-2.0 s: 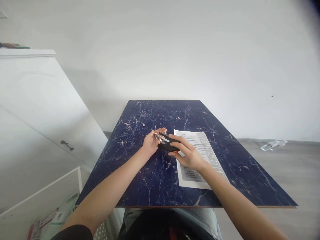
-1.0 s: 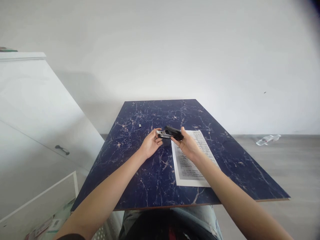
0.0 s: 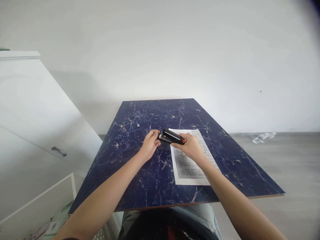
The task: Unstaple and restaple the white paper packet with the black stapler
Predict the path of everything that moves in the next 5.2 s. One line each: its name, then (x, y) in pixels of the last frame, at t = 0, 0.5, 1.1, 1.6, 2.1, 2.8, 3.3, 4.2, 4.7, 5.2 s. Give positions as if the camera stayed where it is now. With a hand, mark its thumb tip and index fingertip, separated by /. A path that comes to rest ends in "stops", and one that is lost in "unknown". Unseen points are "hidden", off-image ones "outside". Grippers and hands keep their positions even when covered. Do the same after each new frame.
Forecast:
black stapler: (172, 137) (225, 150) (219, 151) (219, 151) (219, 151) (219, 151) (219, 151) (220, 149) (221, 149) (227, 147)
left hand: (159, 131)/(158, 133) (160, 137)/(160, 132) (170, 142)/(167, 134) (167, 142)/(167, 133) (154, 131)/(154, 133) (152, 131)/(152, 134) (145, 130)/(145, 124) (147, 131)/(149, 127) (166, 141)/(171, 136) (173, 154)/(177, 150)
right hand: (173, 143)/(178, 143) (224, 155)/(230, 158) (194, 150)/(194, 139) (167, 144)/(159, 142) (184, 122)/(185, 121) (172, 124)/(166, 122) (217, 135)/(216, 135) (215, 149)/(219, 144) (217, 149)/(220, 144) (227, 142)/(224, 139)

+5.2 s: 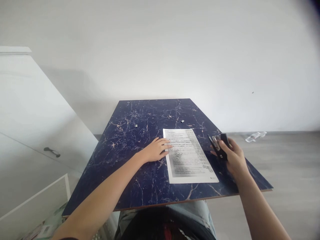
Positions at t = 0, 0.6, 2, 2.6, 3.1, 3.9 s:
black stapler: (221, 146) (213, 143) (172, 134) (169, 137) stops
white printed paper packet: (186, 154) (168, 163) (151, 169) stops
left hand: (169, 154)/(173, 149) (161, 162)/(165, 152) (148, 128)/(146, 124) (139, 126)/(141, 123) (158, 140)/(160, 138) (158, 142)/(161, 139)
right hand: (220, 141)/(218, 139) (218, 141)/(209, 136) (178, 134)/(175, 133) (174, 136)/(172, 136) stops

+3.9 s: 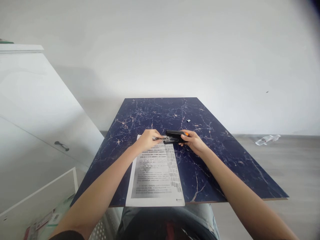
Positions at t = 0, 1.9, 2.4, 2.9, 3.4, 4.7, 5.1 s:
black stapler: (175, 137) (182, 131) (184, 134) (183, 137) (180, 142) (185, 140) (184, 140)
white printed paper packet: (155, 168) hidden (149, 145) (152, 136) (151, 134) stops
right hand: (181, 136)/(178, 135) (184, 134)/(190, 133) (185, 136)/(190, 134) (183, 139)/(188, 137) (180, 146)/(181, 141) (169, 135)/(169, 137) (168, 137)/(168, 137)

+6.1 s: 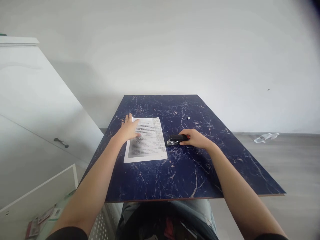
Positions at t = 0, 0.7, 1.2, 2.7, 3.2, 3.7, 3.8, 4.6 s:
black stapler: (178, 140) (174, 126) (169, 128) (166, 130) (201, 114) (197, 116) (194, 116) (173, 130)
white printed paper packet: (146, 139) (152, 160) (152, 161) (152, 161) (152, 161) (152, 161) (152, 160) (169, 166)
left hand: (140, 137)/(141, 121) (150, 166)/(163, 152) (153, 121)/(157, 120) (155, 125)/(155, 124) (182, 122)/(185, 119) (162, 135)/(163, 129) (151, 157)/(156, 136) (160, 124)/(167, 124)
right hand: (181, 143)/(179, 139) (184, 123)/(177, 124) (179, 126)/(174, 127) (174, 140)/(168, 133) (212, 117)/(205, 116) (208, 118)/(201, 116) (204, 117)/(198, 115) (183, 125)/(177, 128)

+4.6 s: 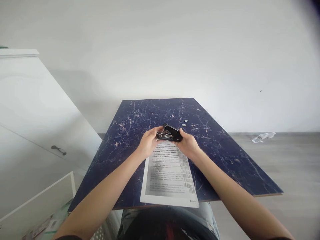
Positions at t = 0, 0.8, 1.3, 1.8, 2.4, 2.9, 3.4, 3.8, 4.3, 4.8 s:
black stapler: (170, 134) (169, 137) (176, 137) (213, 142) (208, 146) (210, 146) (213, 145) stops
white printed paper packet: (167, 169) (167, 169) (167, 169) (187, 166) (201, 160) (204, 159) (208, 158) stops
left hand: (157, 128)/(164, 128) (162, 137)/(166, 132) (163, 140)/(165, 135) (178, 165)/(185, 155) (190, 157)/(192, 152) (190, 158)/(192, 150) (188, 154)/(189, 146) (167, 146)/(162, 149) (159, 141)/(154, 145) (158, 141)/(152, 145)
right hand: (180, 128)/(174, 132) (178, 131)/(173, 135) (178, 141)/(183, 138) (212, 146)/(222, 149) (206, 150)/(215, 152) (209, 151)/(212, 146) (215, 145)/(221, 140) (181, 145)/(185, 149) (162, 141)/(164, 144) (163, 141)/(166, 144)

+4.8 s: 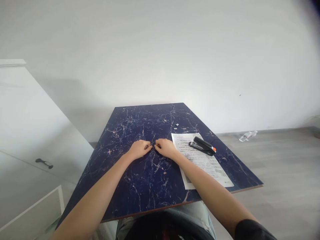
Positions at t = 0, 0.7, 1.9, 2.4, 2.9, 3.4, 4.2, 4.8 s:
right hand: (156, 146)/(159, 149) (156, 146)/(159, 149) (156, 146)/(159, 149) (156, 146)/(159, 149) (156, 145)/(159, 148) (164, 135)/(167, 138) (162, 146)/(163, 148) (186, 142)/(185, 140)

